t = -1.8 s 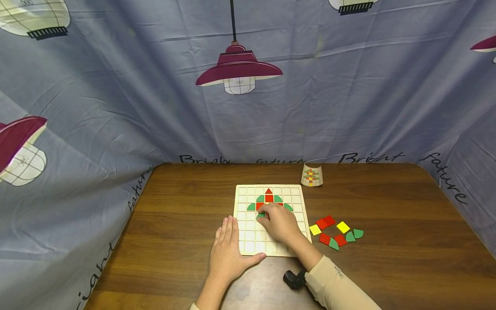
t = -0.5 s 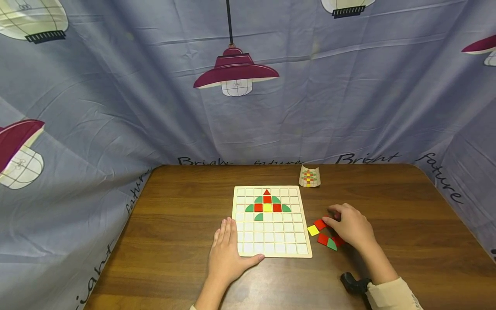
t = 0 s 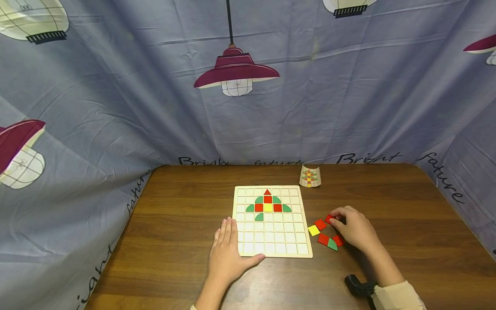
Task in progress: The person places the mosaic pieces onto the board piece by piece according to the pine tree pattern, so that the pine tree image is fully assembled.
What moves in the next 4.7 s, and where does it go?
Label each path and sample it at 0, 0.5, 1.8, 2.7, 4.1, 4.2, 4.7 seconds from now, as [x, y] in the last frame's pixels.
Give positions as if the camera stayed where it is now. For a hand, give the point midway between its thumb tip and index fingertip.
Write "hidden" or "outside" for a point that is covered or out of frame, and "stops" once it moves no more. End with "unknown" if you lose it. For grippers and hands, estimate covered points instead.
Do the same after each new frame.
red square tile: [329, 220] [330, 216] [270, 215] stops
right hand: [335, 220] [333, 218] [273, 219] [272, 222] [360, 229] stops

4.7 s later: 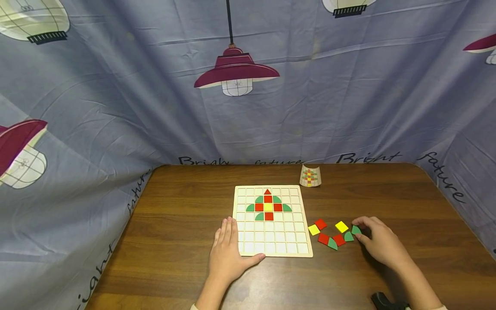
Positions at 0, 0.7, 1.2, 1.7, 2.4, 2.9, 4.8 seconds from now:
green quarter-circle tile: [356, 230] [331, 213] [293, 211] [279, 215] stops
right hand: [359, 232] [335, 214] [297, 212] [282, 217] [280, 219] [282, 221] [352, 237]

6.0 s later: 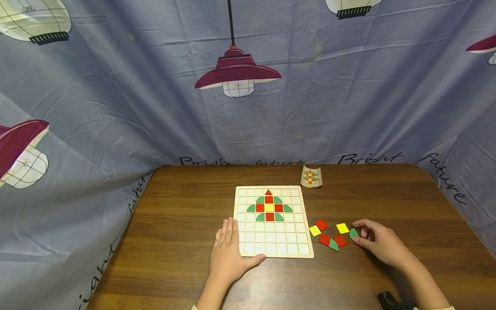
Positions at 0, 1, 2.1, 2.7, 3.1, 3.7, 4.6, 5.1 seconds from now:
green quarter-circle tile: [354, 233] [338, 230] [254, 225] stops
right hand: [358, 236] [345, 230] [259, 225] [255, 226] [255, 226] [257, 230] [317, 218] [324, 224]

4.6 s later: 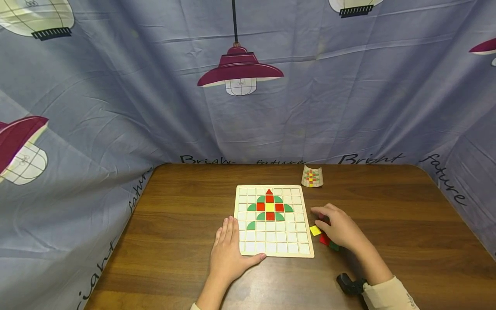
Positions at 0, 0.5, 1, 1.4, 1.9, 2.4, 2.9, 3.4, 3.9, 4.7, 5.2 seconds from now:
red square tile: [322, 224] [322, 224] [317, 215] [284, 219] [261, 222] stops
yellow square tile: [343, 227] [343, 227] [343, 227] [343, 227] [343, 227] [343, 227] [343, 227] [343, 227] [343, 227] [340, 221] [298, 217]
right hand: [317, 217] [324, 224] [321, 219] [288, 222] [264, 226] [263, 228] [265, 228] [298, 221] [342, 224] [342, 225] [301, 221]

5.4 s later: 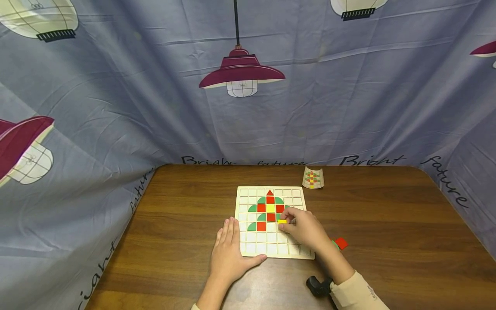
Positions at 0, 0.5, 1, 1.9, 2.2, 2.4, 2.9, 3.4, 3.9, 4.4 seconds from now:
yellow square tile: [282, 221] [271, 224] stops
red square tile: [341, 243] [341, 243] [341, 243] [341, 243] [341, 243] [341, 243] [341, 243] [342, 243] [331, 227] [291, 223]
right hand: [286, 225] [274, 229] [274, 229] [280, 231] [303, 224] [318, 224] [339, 230] [342, 241] [334, 230] [294, 228]

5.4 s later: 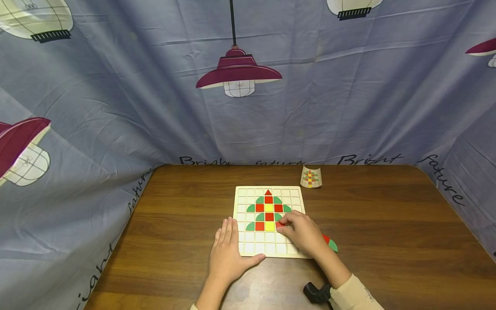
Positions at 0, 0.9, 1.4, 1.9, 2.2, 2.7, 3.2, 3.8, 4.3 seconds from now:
green quarter-circle tile: [333, 245] [333, 245] [333, 245] [333, 244] [332, 241] [325, 228] [294, 225] [289, 226] [289, 226]
right hand: [282, 229] [284, 232] [315, 234] [336, 245] [335, 244] [327, 230] [298, 228] [293, 230] [296, 231]

